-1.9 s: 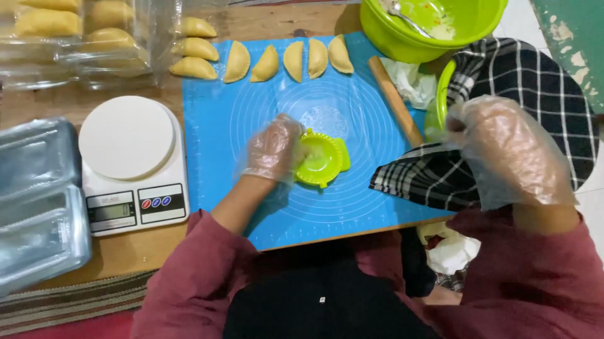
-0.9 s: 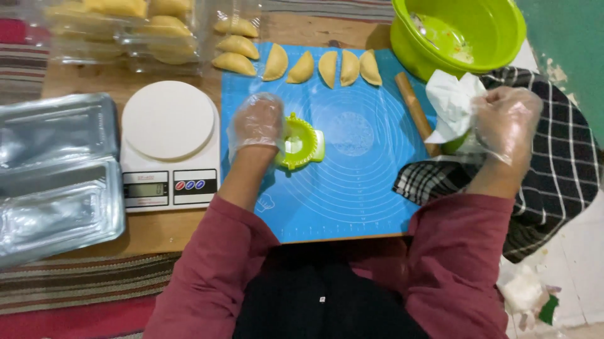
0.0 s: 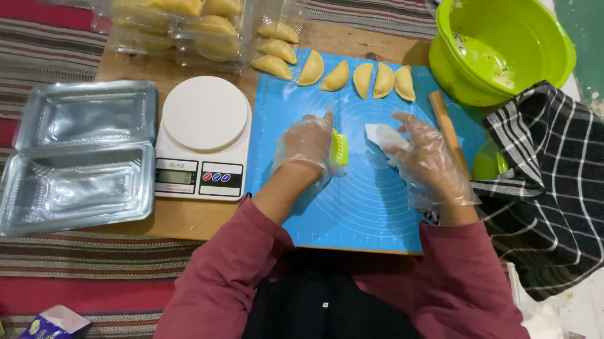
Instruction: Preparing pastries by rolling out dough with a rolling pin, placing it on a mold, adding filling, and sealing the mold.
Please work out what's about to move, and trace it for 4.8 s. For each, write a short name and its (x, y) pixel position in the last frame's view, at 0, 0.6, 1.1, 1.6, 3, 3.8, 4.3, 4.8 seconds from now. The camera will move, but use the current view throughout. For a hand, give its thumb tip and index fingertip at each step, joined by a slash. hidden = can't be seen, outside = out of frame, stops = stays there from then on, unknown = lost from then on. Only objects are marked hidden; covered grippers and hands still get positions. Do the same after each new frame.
green plastic pastry mold: (337, 149) (305, 79) (285, 73) (262, 79) (346, 108) (348, 113) (351, 129) (335, 142)
white tissue: (386, 139) (353, 158) (294, 222) (287, 179) (429, 228) (473, 251) (435, 150) (430, 203)
left hand: (337, 167)/(331, 110) (319, 109)/(301, 47) (292, 92)/(285, 32) (262, 86)/(268, 45) (352, 139)/(350, 81) (357, 143)/(359, 84) (360, 154)/(355, 95) (341, 162)/(337, 116)
right hand: (390, 148)/(395, 115) (370, 169)/(363, 173) (306, 230)/(299, 221) (283, 202)/(261, 210) (417, 245)/(418, 252) (466, 240)/(470, 258) (433, 148)/(441, 115) (441, 209)/(438, 198)

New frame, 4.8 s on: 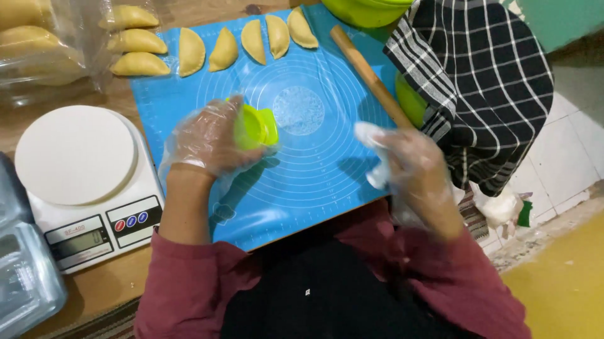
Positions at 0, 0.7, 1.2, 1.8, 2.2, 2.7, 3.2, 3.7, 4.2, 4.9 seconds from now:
green plastic pastry mold: (255, 127) (222, 118) (220, 116) (244, 127) (273, 133) (238, 118) stops
white tissue: (374, 151) (339, 78) (316, 113) (398, 32) (385, 45) (362, 66) (345, 87) (370, 42) (377, 46) (377, 46)
piece of yellow dough: hidden hidden hidden hidden hidden (304, 111) (289, 110) (284, 105) (294, 108) (313, 103)
left hand: (266, 150)/(241, 99) (244, 141)/(200, 87) (246, 138)/(198, 83) (263, 152)/(230, 92) (293, 151)/(275, 88) (303, 110)/(305, 84) (303, 114)/(297, 88) (296, 101)/(289, 86) (301, 102)/(295, 93) (313, 106)/(304, 88)
right hand: (385, 153)/(379, 143) (345, 79)/(340, 70) (305, 136)/(292, 133) (339, 63)/(371, 51) (353, 40)/(357, 38) (300, 128)/(294, 89) (342, 123)/(341, 86) (359, 52)/(369, 64) (300, 138)/(306, 83) (313, 112)/(318, 93)

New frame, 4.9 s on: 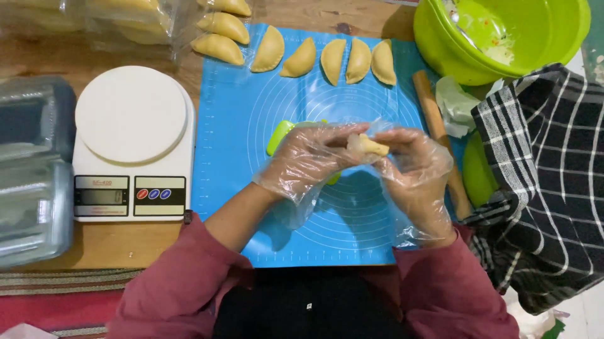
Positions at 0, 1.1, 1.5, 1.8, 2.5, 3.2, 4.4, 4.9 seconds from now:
piece of yellow dough: (369, 147) (362, 152) (357, 155) (365, 169) (358, 145) (344, 151) (357, 158) (362, 167)
left hand: (368, 151)/(364, 128) (367, 153)/(353, 144) (364, 146)/(355, 149) (380, 155)/(371, 161) (368, 153)/(367, 124) (351, 152)/(344, 146) (368, 168)/(357, 152) (364, 176)/(352, 163)
right hand: (364, 156)/(378, 138) (356, 160)/(368, 143) (338, 176)/(361, 128) (352, 171)/(361, 151) (354, 155)/(360, 128) (353, 152)/(355, 136) (355, 159)/(363, 148) (365, 158)/(367, 164)

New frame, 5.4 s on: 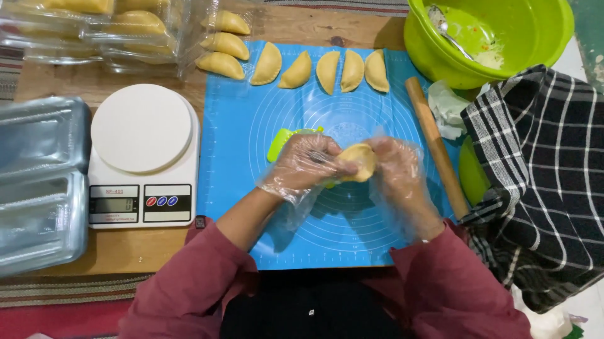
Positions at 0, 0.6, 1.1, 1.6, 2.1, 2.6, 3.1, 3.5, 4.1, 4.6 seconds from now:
piece of yellow dough: (357, 162) (351, 150) (350, 151) (351, 146) (352, 153) (352, 149) (351, 151) (362, 154) (362, 166) (360, 169)
left hand: (352, 163)/(341, 162) (353, 145)/(345, 147) (354, 146)/(350, 135) (362, 153)/(354, 130) (362, 164)/(361, 133) (360, 154)/(351, 143) (346, 139)/(339, 134) (359, 152)/(351, 147) (364, 167)/(352, 162) (355, 167)/(343, 168)
right hand: (382, 139)/(362, 151) (346, 161)/(358, 148) (356, 155)/(364, 136) (352, 155)/(357, 142) (355, 156)/(354, 147) (351, 162)/(356, 146) (353, 157)/(359, 142) (346, 167)/(366, 156) (370, 152)/(370, 172) (390, 153)/(362, 157)

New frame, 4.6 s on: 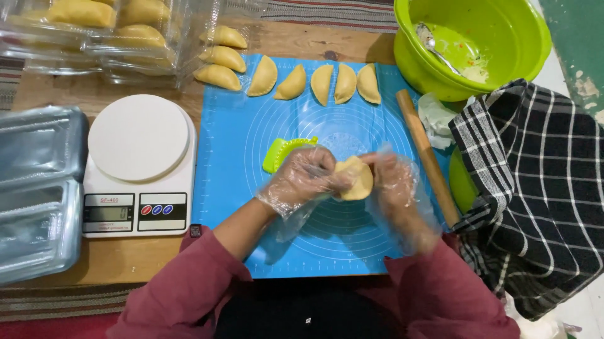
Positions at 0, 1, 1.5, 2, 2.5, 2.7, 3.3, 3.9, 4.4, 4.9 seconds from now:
piece of yellow dough: (353, 178) (358, 172) (357, 168) (349, 177) (350, 158) (344, 169) (357, 175) (348, 176) (349, 168) (349, 166)
left hand: (348, 176)/(336, 177) (353, 191)/(345, 177) (352, 184)/(343, 178) (352, 178)/(338, 181) (353, 171)/(341, 166) (344, 165)/(336, 163) (354, 198)/(350, 172) (349, 176)/(343, 172) (357, 182)/(346, 159) (354, 164)/(342, 122)
right hand: (381, 162)/(354, 165) (347, 186)/(361, 165) (353, 175)/(358, 177) (354, 172)/(358, 171) (352, 170)/(353, 162) (338, 179)/(347, 181) (358, 174)/(368, 164) (352, 174)/(351, 153) (358, 171)/(362, 163) (355, 167)/(355, 148)

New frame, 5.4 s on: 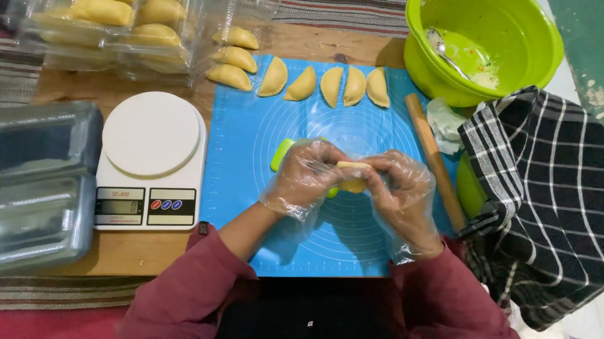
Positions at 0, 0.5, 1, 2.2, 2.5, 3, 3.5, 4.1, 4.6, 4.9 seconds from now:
piece of yellow dough: (354, 175) (354, 173) (344, 166) (341, 151) (347, 155) (353, 155) (354, 162) (354, 167) (355, 171) (356, 164)
left hand: (359, 167)/(352, 157) (357, 168)/(351, 156) (349, 146)/(350, 146) (342, 142)/(345, 122) (358, 144)/(357, 132) (350, 143)/(340, 144) (362, 161)/(344, 133) (360, 164)/(351, 159) (355, 174)/(347, 171) (372, 179)/(360, 166)
right hand: (363, 168)/(361, 162) (363, 169)/(361, 170) (373, 162)/(410, 114) (341, 164)/(356, 138) (343, 163)/(353, 139) (348, 170)/(369, 140) (351, 167)/(358, 150) (366, 163)/(353, 178) (355, 178)/(359, 182) (373, 160)/(360, 179)

